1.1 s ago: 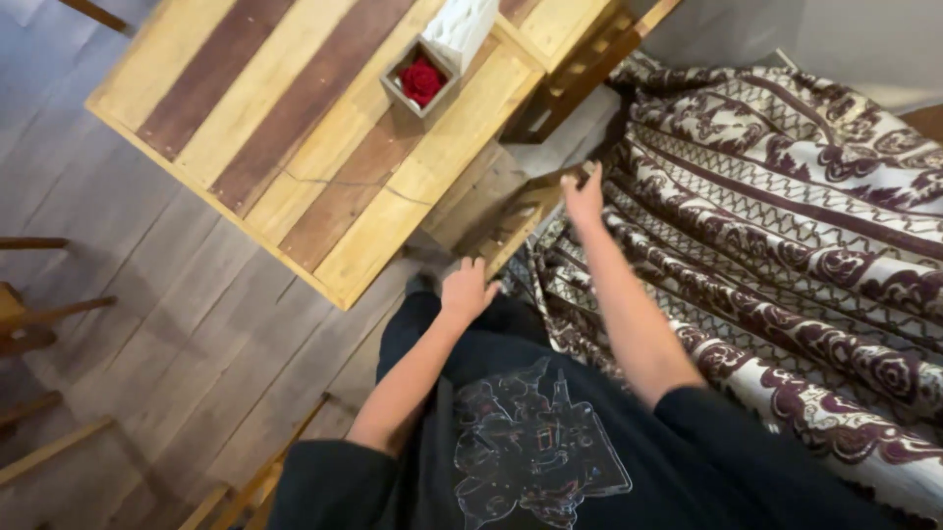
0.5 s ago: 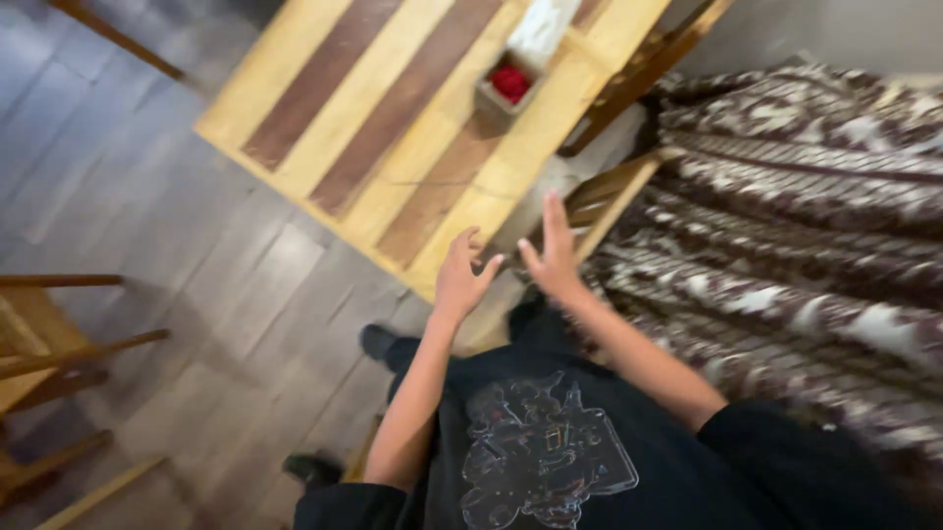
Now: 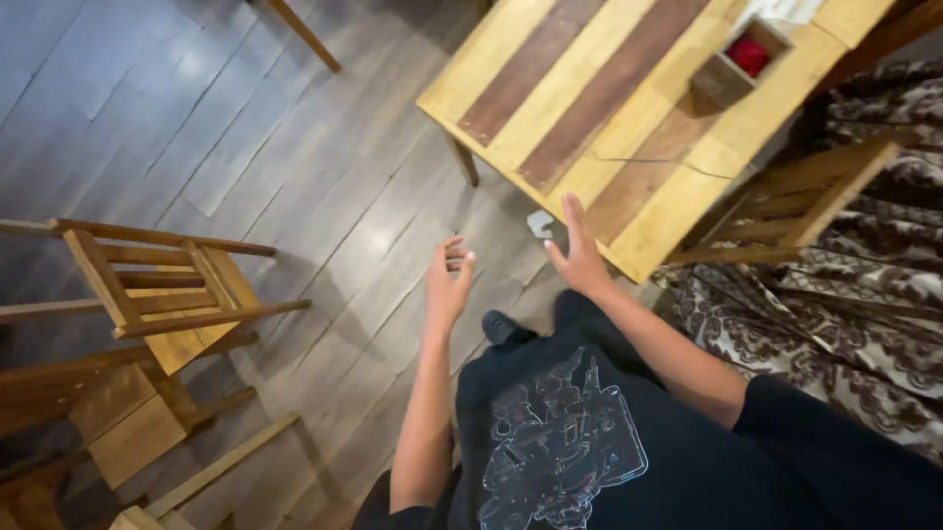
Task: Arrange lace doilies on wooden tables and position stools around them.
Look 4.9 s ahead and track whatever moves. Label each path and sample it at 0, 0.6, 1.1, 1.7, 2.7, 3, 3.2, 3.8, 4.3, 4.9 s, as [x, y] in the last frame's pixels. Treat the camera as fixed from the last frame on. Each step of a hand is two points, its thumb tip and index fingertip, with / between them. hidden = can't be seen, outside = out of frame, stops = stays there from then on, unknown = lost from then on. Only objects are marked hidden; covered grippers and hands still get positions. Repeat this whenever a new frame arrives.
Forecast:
left hand: [474, 258]/[462, 239] [389, 153]/[390, 145] outside outside outside outside outside outside outside outside
right hand: [548, 243]/[570, 197] [441, 121]/[458, 79] outside outside outside outside outside outside outside outside

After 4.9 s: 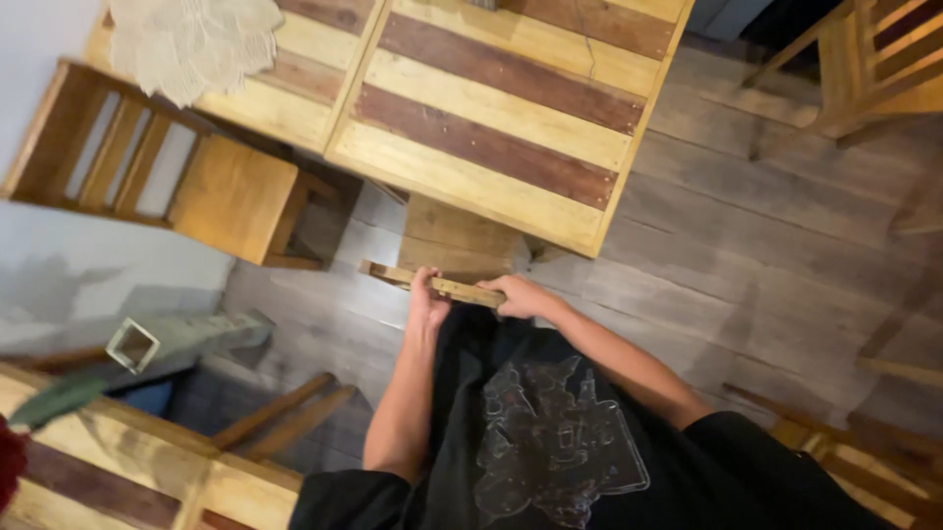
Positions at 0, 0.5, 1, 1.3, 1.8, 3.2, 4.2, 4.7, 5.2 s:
wooden chair with pale seat: [454, 258] [461, 249] [466, 236] [481, 233] [470, 228] stops
left hand: [430, 269]/[433, 271] [443, 239]/[444, 241] [441, 210]/[461, 222] [457, 202]/[463, 219] [387, 295]/[350, 281] [88, 310]/[46, 295] [185, 389]/[143, 376] [64, 241]/[18, 225] [28, 173]/[1, 159]
right hand: [496, 312]/[470, 285] [501, 285]/[482, 259] [505, 261]/[488, 235] [514, 257]/[512, 230] [429, 294]/[413, 245] [105, 278]/[42, 245] [189, 322]/[147, 277] [122, 213]/[110, 168] [121, 182]/[131, 151]

